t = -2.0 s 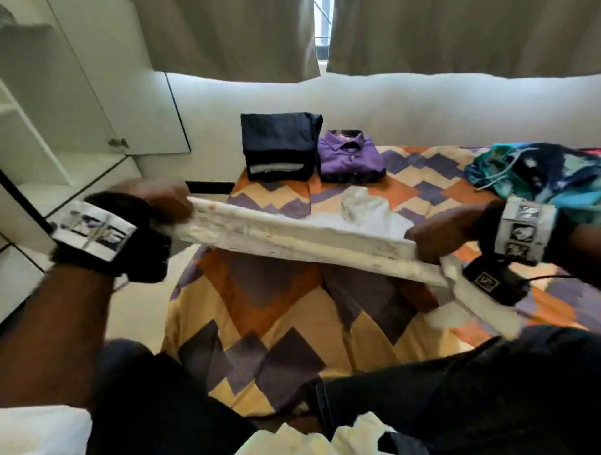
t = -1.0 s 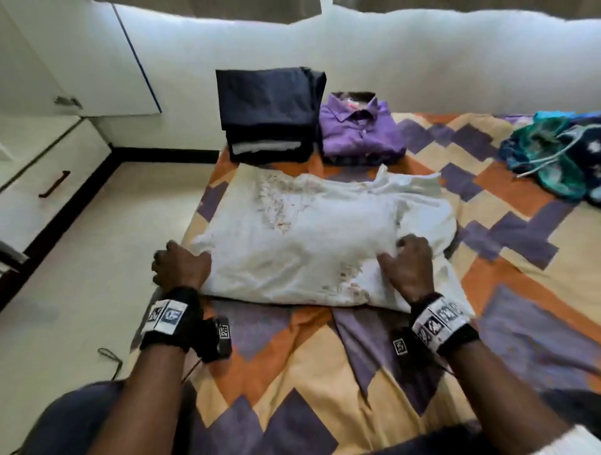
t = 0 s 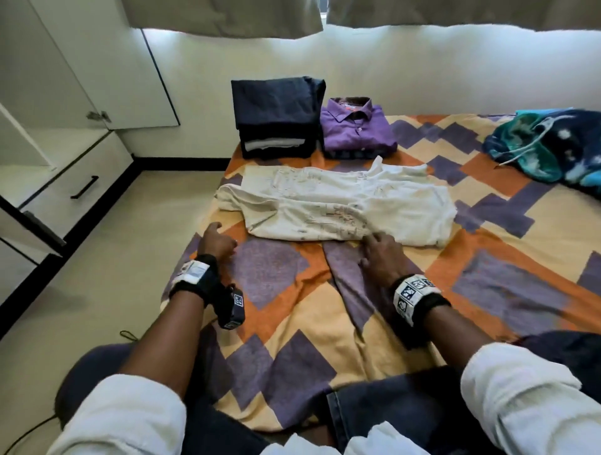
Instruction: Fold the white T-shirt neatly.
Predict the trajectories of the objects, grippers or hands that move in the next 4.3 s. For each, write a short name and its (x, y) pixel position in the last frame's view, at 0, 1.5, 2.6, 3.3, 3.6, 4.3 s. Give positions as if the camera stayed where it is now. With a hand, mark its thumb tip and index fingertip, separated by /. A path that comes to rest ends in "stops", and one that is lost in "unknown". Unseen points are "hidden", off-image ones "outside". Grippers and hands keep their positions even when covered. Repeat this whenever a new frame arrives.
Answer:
white printed T-shirt: (340, 205) (339, 204) (337, 202) (343, 198) (338, 200) (327, 205)
left hand: (234, 243)/(220, 224) (266, 224)/(278, 216) (209, 178)/(204, 182) (244, 204)/(240, 205) (220, 215)/(229, 212) (243, 209)/(243, 210)
right hand: (364, 261)/(367, 248) (320, 247)/(318, 246) (286, 208)/(280, 192) (285, 180)/(291, 210) (294, 237)/(299, 225) (420, 197)/(417, 199)

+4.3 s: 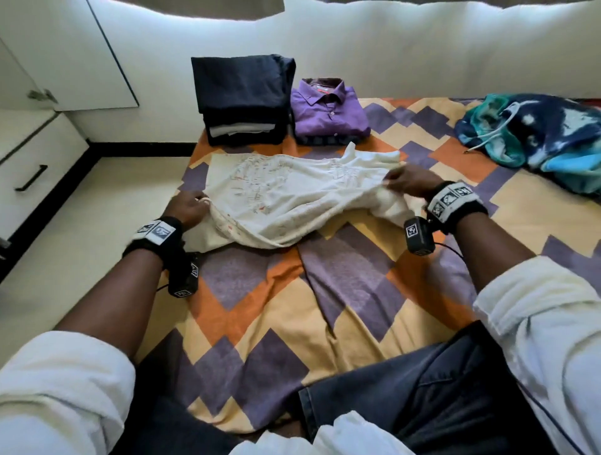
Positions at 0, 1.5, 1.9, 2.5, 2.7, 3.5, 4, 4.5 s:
white printed T-shirt: (296, 197) (305, 191) (297, 192) (298, 193) (295, 191) (324, 103) (320, 105) (322, 46)
left hand: (205, 204)/(207, 204) (217, 205)/(216, 204) (195, 209)/(195, 206) (191, 201)/(194, 194) (186, 182)/(187, 185) outside outside outside
right hand: (390, 187)/(386, 189) (397, 184)/(393, 190) (351, 178)/(355, 159) (348, 184)/(360, 173) (371, 166)/(370, 149) (494, 12)/outside (469, 27)/(469, 12) outside

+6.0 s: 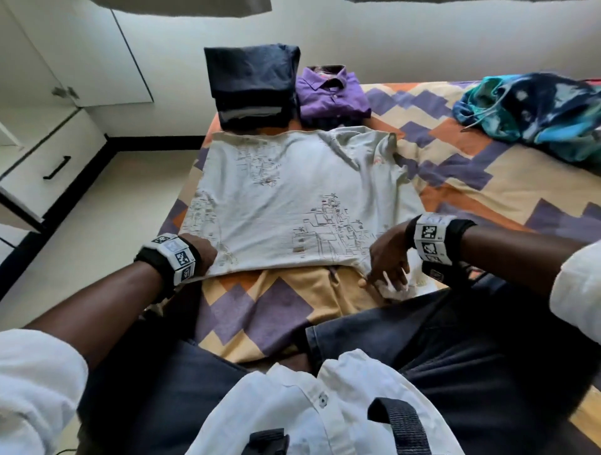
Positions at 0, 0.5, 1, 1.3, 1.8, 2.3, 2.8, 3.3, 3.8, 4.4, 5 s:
white printed T-shirt: (300, 202) (305, 208) (325, 209) (320, 211) (308, 209) (312, 210) (327, 207) (328, 197) (327, 190) (316, 202) (316, 202)
left hand: (199, 262)/(193, 267) (319, 207)/(315, 189) (326, 221)/(319, 201) (324, 220)/(318, 195) (397, 301)/(388, 289) (383, 308)/(388, 318) (337, 146)/(337, 152) (344, 131)/(338, 131) (342, 122)/(340, 98) (341, 175)/(336, 160) (324, 221)/(305, 194)
right hand: (363, 286)/(390, 287) (408, 170)/(417, 174) (469, 185)/(491, 187) (428, 189)/(428, 188) (434, 233)/(443, 232) (465, 260)/(464, 258) (400, 142)/(407, 150) (377, 139)/(381, 138) (376, 111)/(381, 103) (346, 179)/(357, 163) (382, 200)/(394, 175)

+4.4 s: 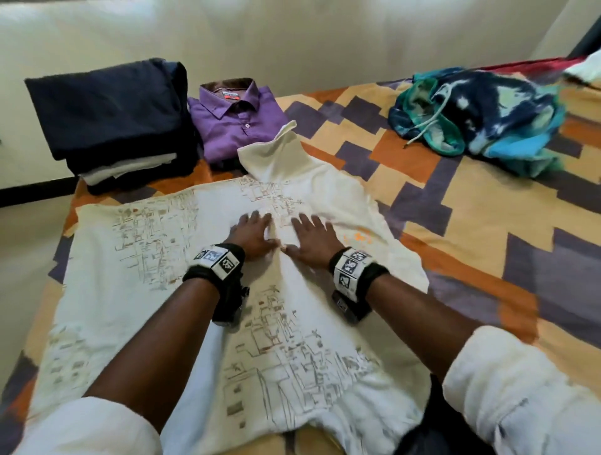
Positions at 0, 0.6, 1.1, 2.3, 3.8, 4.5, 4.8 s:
white printed T-shirt: (258, 291) (258, 291) (258, 291) (242, 306) (245, 244) (245, 255) (242, 246)
left hand: (277, 242)/(267, 218) (265, 333)/(233, 288) (126, 447)/(64, 417) outside (64, 308)/(28, 311) (235, 320)/(229, 287) (244, 320)/(238, 288)
right hand: (284, 247)/(295, 218) (336, 278)/(344, 239) (252, 392)/(270, 371) (299, 423)/(304, 414) (275, 246)/(279, 241) (298, 322)/(292, 319) (326, 209)/(322, 204)

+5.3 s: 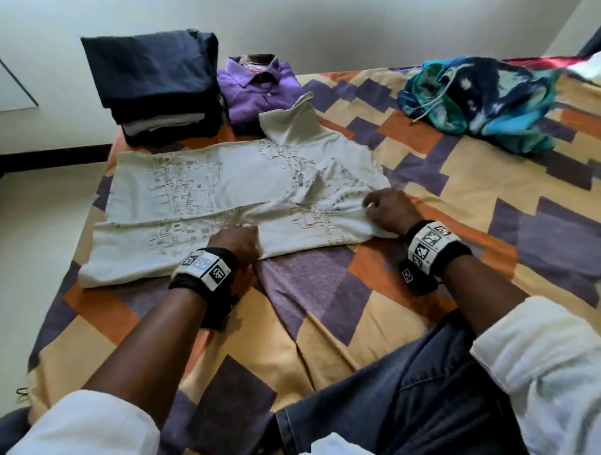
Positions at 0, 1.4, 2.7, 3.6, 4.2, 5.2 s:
white printed T-shirt: (254, 202) (279, 197) (301, 194) (279, 201) (263, 203) (260, 208)
left hand: (258, 250)/(254, 239) (275, 172)/(267, 173) (336, 147)/(340, 148) (296, 171)/(304, 173) (281, 236)/(282, 242) (281, 249)/(278, 250)
right hand: (372, 212)/(369, 211) (345, 202)/(349, 196) (400, 204)/(398, 202) (383, 204)/(378, 203) (389, 227)/(393, 227) (408, 239)/(416, 233)

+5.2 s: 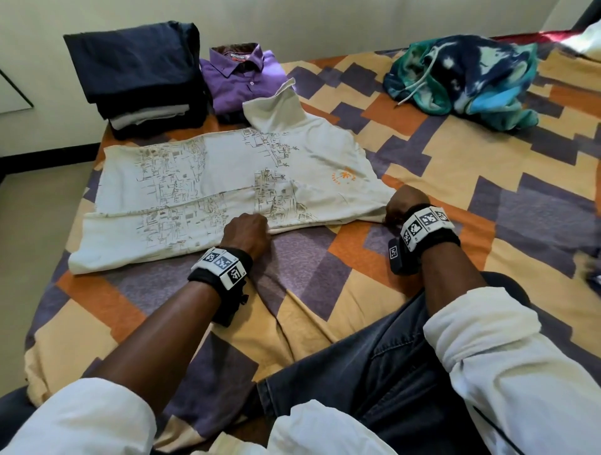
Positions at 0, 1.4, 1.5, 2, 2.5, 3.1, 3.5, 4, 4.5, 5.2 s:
white printed T-shirt: (239, 192) (237, 181) (237, 181) (234, 198) (228, 184) (231, 196) (236, 195) (234, 199) (242, 194) (236, 199)
left hand: (263, 233)/(261, 234) (182, 165)/(180, 158) (153, 160)/(156, 157) (121, 146)/(134, 136) (98, 150)/(104, 148) (96, 213)/(102, 213) (98, 221)/(99, 220) (97, 196)/(98, 201) (93, 196)/(92, 199) (263, 202)/(257, 192)
right hand: (388, 219)/(396, 212) (299, 154)/(297, 161) (288, 143)/(283, 151) (242, 129)/(243, 127) (257, 118)/(255, 118) (279, 175)/(272, 173) (251, 193)/(265, 188) (234, 191)/(238, 186) (241, 200)/(259, 183) (268, 145)/(283, 139)

